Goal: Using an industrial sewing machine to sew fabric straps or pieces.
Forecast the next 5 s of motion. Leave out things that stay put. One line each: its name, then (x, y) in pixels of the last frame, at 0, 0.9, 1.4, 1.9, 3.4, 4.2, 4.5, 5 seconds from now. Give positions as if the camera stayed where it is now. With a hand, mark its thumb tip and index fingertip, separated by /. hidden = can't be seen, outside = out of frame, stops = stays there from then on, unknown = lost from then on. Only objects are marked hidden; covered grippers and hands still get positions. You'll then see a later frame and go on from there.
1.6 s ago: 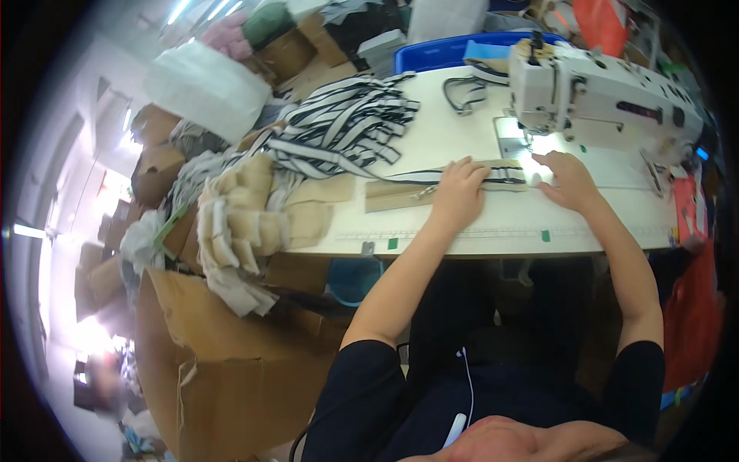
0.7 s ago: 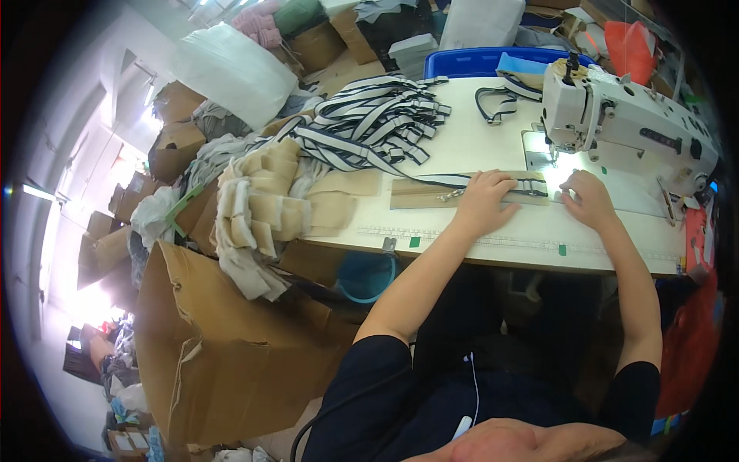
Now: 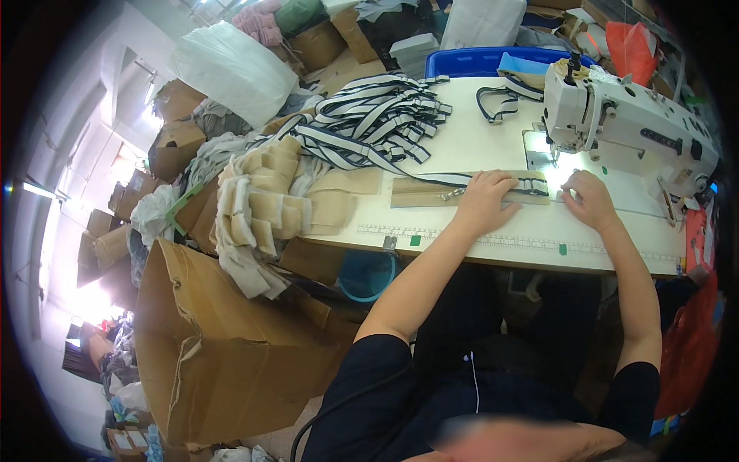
navy and white striped strap: (439, 179) (444, 181) (444, 181) (444, 181) (444, 181) (424, 189) (466, 196) (464, 192)
beige zipper panel with blue lining: (446, 196) (482, 191) (482, 191) (482, 191) (482, 191) (547, 173) (562, 173) (562, 170)
long beige fabric strip: (330, 210) (328, 212) (329, 204) (420, 212) (483, 217) (480, 221) stops
left hand: (517, 206)/(515, 183) (330, 200)/(333, 195) (338, 168)/(340, 170) (517, 200)/(517, 197) (466, 207)/(467, 197) (516, 187)/(502, 174) (518, 185)/(510, 180) (515, 194)/(513, 162)
right hand: (566, 195)/(570, 191) (569, 191)/(571, 190) (569, 190)/(570, 189) (536, 211)/(536, 191) (550, 260)/(558, 256) stops

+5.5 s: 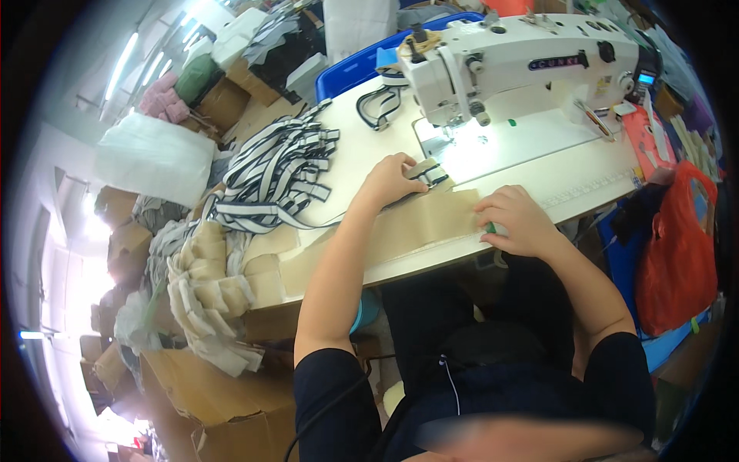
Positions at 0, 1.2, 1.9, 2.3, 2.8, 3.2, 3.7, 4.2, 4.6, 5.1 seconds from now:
navy and white striped strap: (335, 222) (333, 197) (325, 208) (328, 209) (338, 209) (323, 211) (330, 208) (345, 203) (383, 189) (383, 187)
beige zipper panel with blue lining: (420, 171) (429, 179) (426, 188) (400, 200) (403, 201) (400, 205) (372, 216) (372, 216) (379, 209) (387, 211)
long beige fabric strip: (387, 234) (394, 237) (389, 246) (389, 246) (388, 248) (378, 250) (359, 260) (366, 255) (362, 261) (365, 266)
left hand: (424, 192)/(411, 167) (408, 178)/(414, 165) (403, 185)/(410, 174) (407, 179)/(404, 167) (423, 178)/(418, 167) (400, 196)/(395, 171) (278, 214)/(272, 205) (309, 199)/(296, 186) (370, 209)/(366, 187) (377, 212)/(369, 189)
right hand: (486, 241)/(489, 228) (487, 241)/(486, 226) (454, 204)/(456, 202) (442, 185)/(438, 184) (464, 231)/(466, 218) (464, 232)/(464, 218) (463, 230)/(463, 217) (465, 229)/(465, 217) (463, 229)/(463, 217) (457, 235)/(460, 216)

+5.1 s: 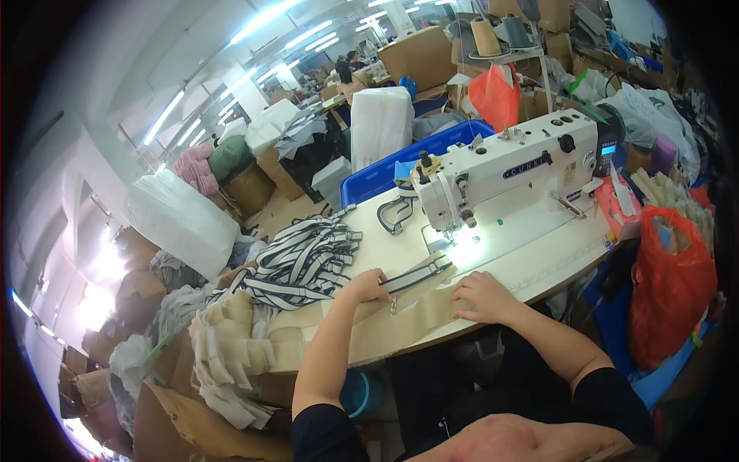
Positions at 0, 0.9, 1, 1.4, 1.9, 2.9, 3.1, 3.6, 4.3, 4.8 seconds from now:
navy and white striped strap: (395, 283) (195, 185) (231, 234) (216, 223) (253, 201) (321, 286) (359, 282) (403, 282) (418, 287) (426, 282)
beige zipper panel with blue lining: (398, 296) (234, 188) (222, 176) (186, 140) (239, 52) (258, 211) (288, 245) (371, 297) stops
long beige fabric strip: (381, 329) (338, 344) (335, 339) (337, 352) (337, 352) (337, 352) (337, 352) (386, 325) (231, 303) (251, 305)
left hand: (389, 301)/(384, 282) (206, 178)/(203, 175) (183, 170)/(181, 166) (133, 141)/(128, 135) (154, 35)/(151, 36) (210, 195)/(207, 190) (251, 235)/(247, 234) (390, 337)/(365, 323) (231, 302)/(215, 284) (379, 315)/(374, 292)
right hand: (456, 316)/(458, 301) (380, 322)/(374, 295) (373, 315)/(371, 288) (357, 309)/(353, 267) (236, 265)/(243, 247) (364, 336)/(365, 328) (390, 296)/(372, 312) (424, 273)/(409, 286) (435, 258)/(429, 276) (455, 263)/(447, 283)

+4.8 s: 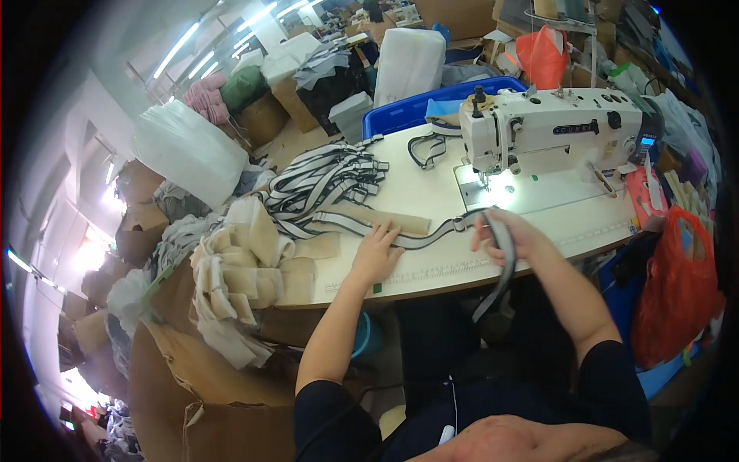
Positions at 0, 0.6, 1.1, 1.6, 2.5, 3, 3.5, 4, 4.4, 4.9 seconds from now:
navy and white striped strap: (460, 224) (524, 226) (592, 232) (552, 226) (426, 240) (390, 235) (385, 235) (393, 229) (390, 236) (367, 233)
beige zipper panel with blue lining: (375, 219) (375, 219) (375, 219) (375, 219) (375, 219) (375, 219) (375, 219) (375, 219) (375, 219) (464, 185)
left hand: (401, 253)/(398, 228) (455, 251)/(443, 223) (563, 270)/(555, 200) (495, 264)/(493, 230) (310, 265)/(305, 239) (298, 232)/(282, 201) (474, 228)/(473, 205) (479, 218)/(474, 204) (471, 213)/(469, 214) (440, 192)/(439, 192)
right hand: (493, 209)/(481, 229) (632, 225)/(627, 201) (638, 236)/(626, 198) (624, 226)/(607, 186) (546, 234)/(539, 213) (477, 235)/(467, 213) (479, 224)/(473, 207) (482, 211)/(479, 199) (481, 212)/(480, 200) (449, 292)/(437, 248)

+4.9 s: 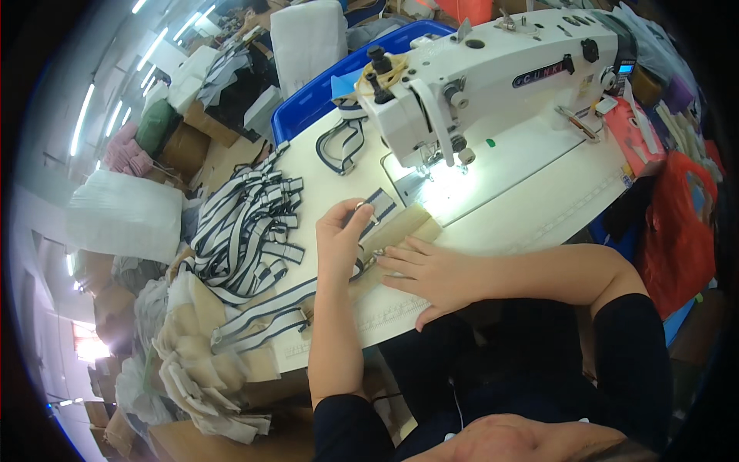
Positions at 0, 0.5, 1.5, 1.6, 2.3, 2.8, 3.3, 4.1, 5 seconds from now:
navy and white striped strap: (298, 295) (322, 270) (348, 251) (350, 249) stops
beige zipper panel with blue lining: (387, 239) (416, 225) (365, 249) (366, 249) (364, 247) (363, 244) (354, 222) (372, 197) (372, 203)
left hand: (369, 207)/(369, 206) (426, 203)/(422, 210) (433, 206)/(427, 200) (434, 202)/(429, 196) (437, 217)/(435, 206) (439, 217)/(437, 206) (441, 217)/(441, 205) (436, 224)/(438, 211) (440, 219)/(441, 209)
right hand: (419, 324)/(387, 278) (409, 316)/(395, 245) (406, 318)/(394, 256) (406, 318)/(395, 254) (398, 320)/(388, 257) (404, 321)/(392, 260) (475, 204)/(461, 205) (474, 208)/(458, 208) (477, 213)/(464, 222)

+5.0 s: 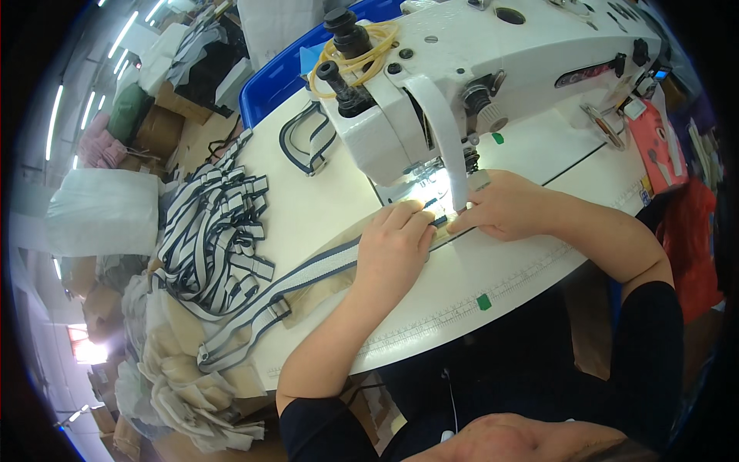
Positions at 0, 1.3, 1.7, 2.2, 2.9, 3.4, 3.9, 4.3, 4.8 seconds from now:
right hand: (475, 222)/(459, 234) (475, 225)/(460, 232) (475, 225)/(461, 234) (478, 224)/(457, 234) (485, 216)/(454, 228) (483, 217)/(449, 218) (477, 226)/(453, 220) (475, 224)/(453, 219) (478, 226)/(467, 231)

